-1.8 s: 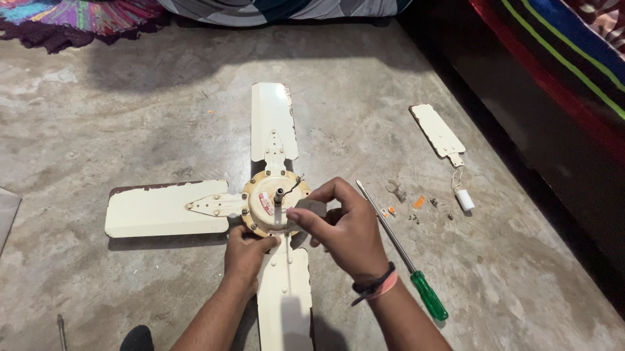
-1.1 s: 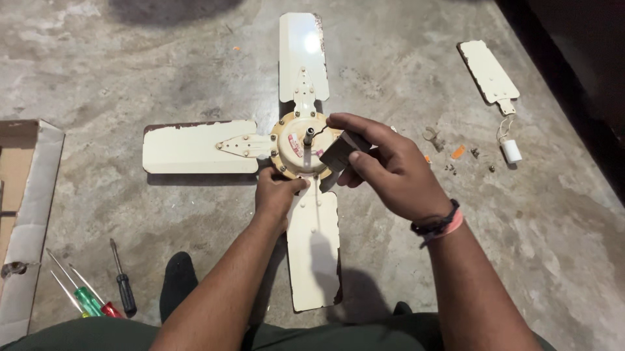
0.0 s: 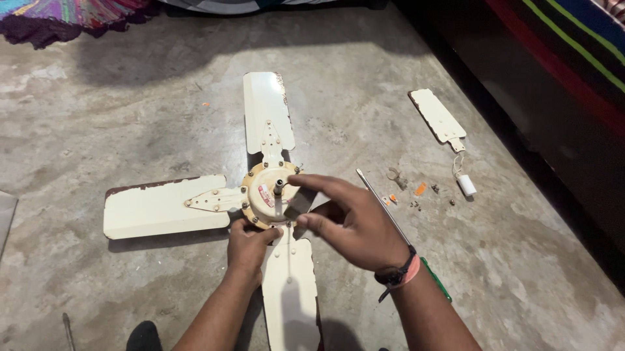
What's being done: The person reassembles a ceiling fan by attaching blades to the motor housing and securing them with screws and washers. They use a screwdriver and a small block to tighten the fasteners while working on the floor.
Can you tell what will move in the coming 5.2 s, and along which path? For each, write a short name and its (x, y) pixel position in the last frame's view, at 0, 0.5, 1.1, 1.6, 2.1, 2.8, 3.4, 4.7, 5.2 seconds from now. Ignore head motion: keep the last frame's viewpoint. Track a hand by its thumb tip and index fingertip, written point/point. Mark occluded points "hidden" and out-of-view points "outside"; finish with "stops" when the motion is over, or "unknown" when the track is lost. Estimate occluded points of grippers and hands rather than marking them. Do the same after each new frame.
pointed tool with brown block handle: (300, 204) (305, 202) (301, 198) (315, 191) (283, 211) (299, 210) (311, 204) (308, 208) (351, 215)
right hand: (307, 221)/(297, 181) (294, 207)/(308, 189) (302, 212)/(294, 171) (306, 202)/(321, 174) (294, 219)/(281, 189) (306, 213)/(292, 186) (302, 199)/(315, 180) (297, 207)/(331, 223) (354, 228)/(377, 227)

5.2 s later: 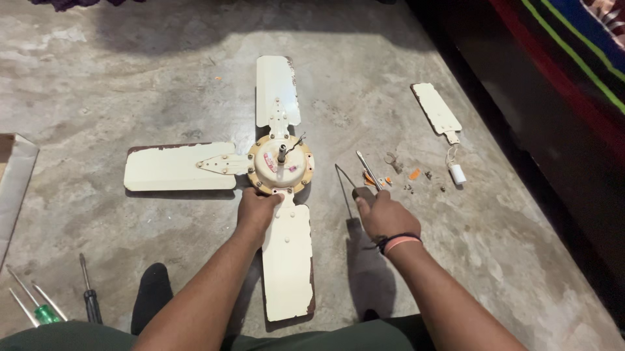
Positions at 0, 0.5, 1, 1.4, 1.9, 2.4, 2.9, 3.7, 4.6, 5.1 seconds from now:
pointed tool with brown block handle: (355, 192) (355, 215) (349, 224) stops
long green-handled screwdriver: (374, 180) (374, 180) (397, 222) (392, 211) (369, 198) (350, 204) (382, 202) (360, 213) (354, 210) (349, 197)
right hand: (360, 201)/(381, 203) (351, 223)/(372, 221) (404, 240)/(413, 233) (394, 218)/(392, 224) (371, 219)/(362, 196) (375, 217)/(348, 203) (377, 210)/(381, 194) (356, 224)/(360, 209) (353, 218)/(355, 209) (349, 206)/(351, 195)

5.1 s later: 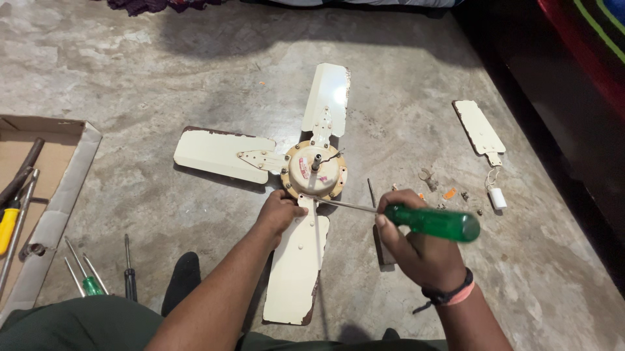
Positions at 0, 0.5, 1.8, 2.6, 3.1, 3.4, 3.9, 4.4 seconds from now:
cream ceiling fan: (313, 171) (313, 169) (313, 170) (311, 169) (309, 179) (298, 191) stops
long green-handled screwdriver: (381, 212) (389, 198) (387, 202) (380, 203) (356, 185) (348, 174) (334, 182) (319, 186)
left hand: (305, 212)/(289, 195) (304, 211)/(291, 195) (304, 211)/(290, 195) (303, 210)/(291, 195) (320, 200)/(315, 172) (355, 189)/(349, 188) (346, 182)/(328, 200) (337, 185)/(318, 205)
right hand: (380, 221)/(383, 209) (385, 202)/(386, 194) (387, 206)/(388, 197) (377, 210)/(379, 199) (353, 185)/(353, 183) (336, 188)/(336, 176) (349, 167)/(313, 138) (327, 174)/(319, 133)

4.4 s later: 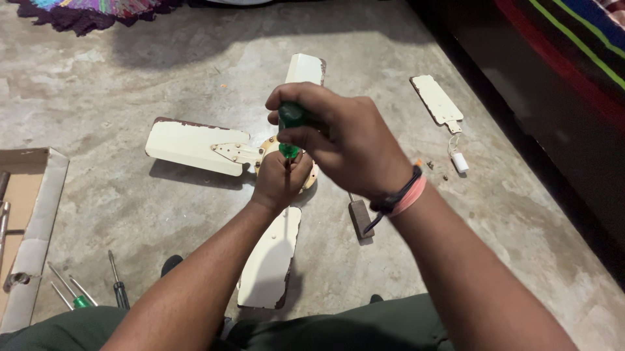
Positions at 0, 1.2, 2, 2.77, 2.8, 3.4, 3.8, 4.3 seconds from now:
cream ceiling fan: (276, 152) (286, 154) stops
long green-handled screwdriver: (289, 154) (314, 156) (396, 121) (388, 188) (387, 190) (373, 190) (382, 190) (383, 189)
left hand: (310, 157)/(295, 178) (318, 204)/(298, 167) (303, 215)/(302, 210) (300, 213)/(288, 205) (300, 213)/(287, 205) (292, 214)/(279, 204) (301, 212)/(277, 188) (420, 209)/(418, 183)
right hand: (287, 134)/(273, 96) (325, 147)/(321, 117) (422, 109)/(429, 84) (402, 217)/(406, 206) (401, 219)/(404, 209) (365, 218)/(372, 201) (369, 213)/(375, 196) (444, 191)/(448, 187)

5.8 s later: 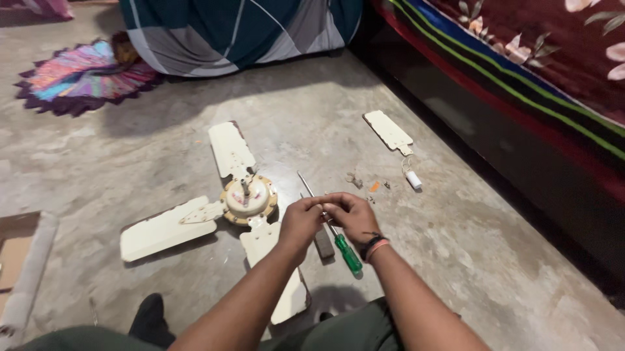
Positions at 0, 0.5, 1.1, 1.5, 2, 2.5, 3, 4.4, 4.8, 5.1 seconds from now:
small metal screw: (321, 206) (277, 232) (258, 235) (270, 229) (266, 230) (259, 224) (245, 226) stops
left hand: (320, 206)/(326, 201) (270, 238)/(273, 232) (246, 244)/(241, 234) (251, 249)/(252, 242) (261, 250)/(260, 238) (250, 242)/(243, 234) (255, 244)/(243, 236) stops
right hand: (328, 208)/(323, 203) (282, 234)/(281, 228) (264, 238)/(262, 234) (273, 230)/(273, 227) (268, 231)/(268, 230) (262, 225)/(263, 221) (251, 227)/(250, 220) (246, 229)/(250, 226) stops

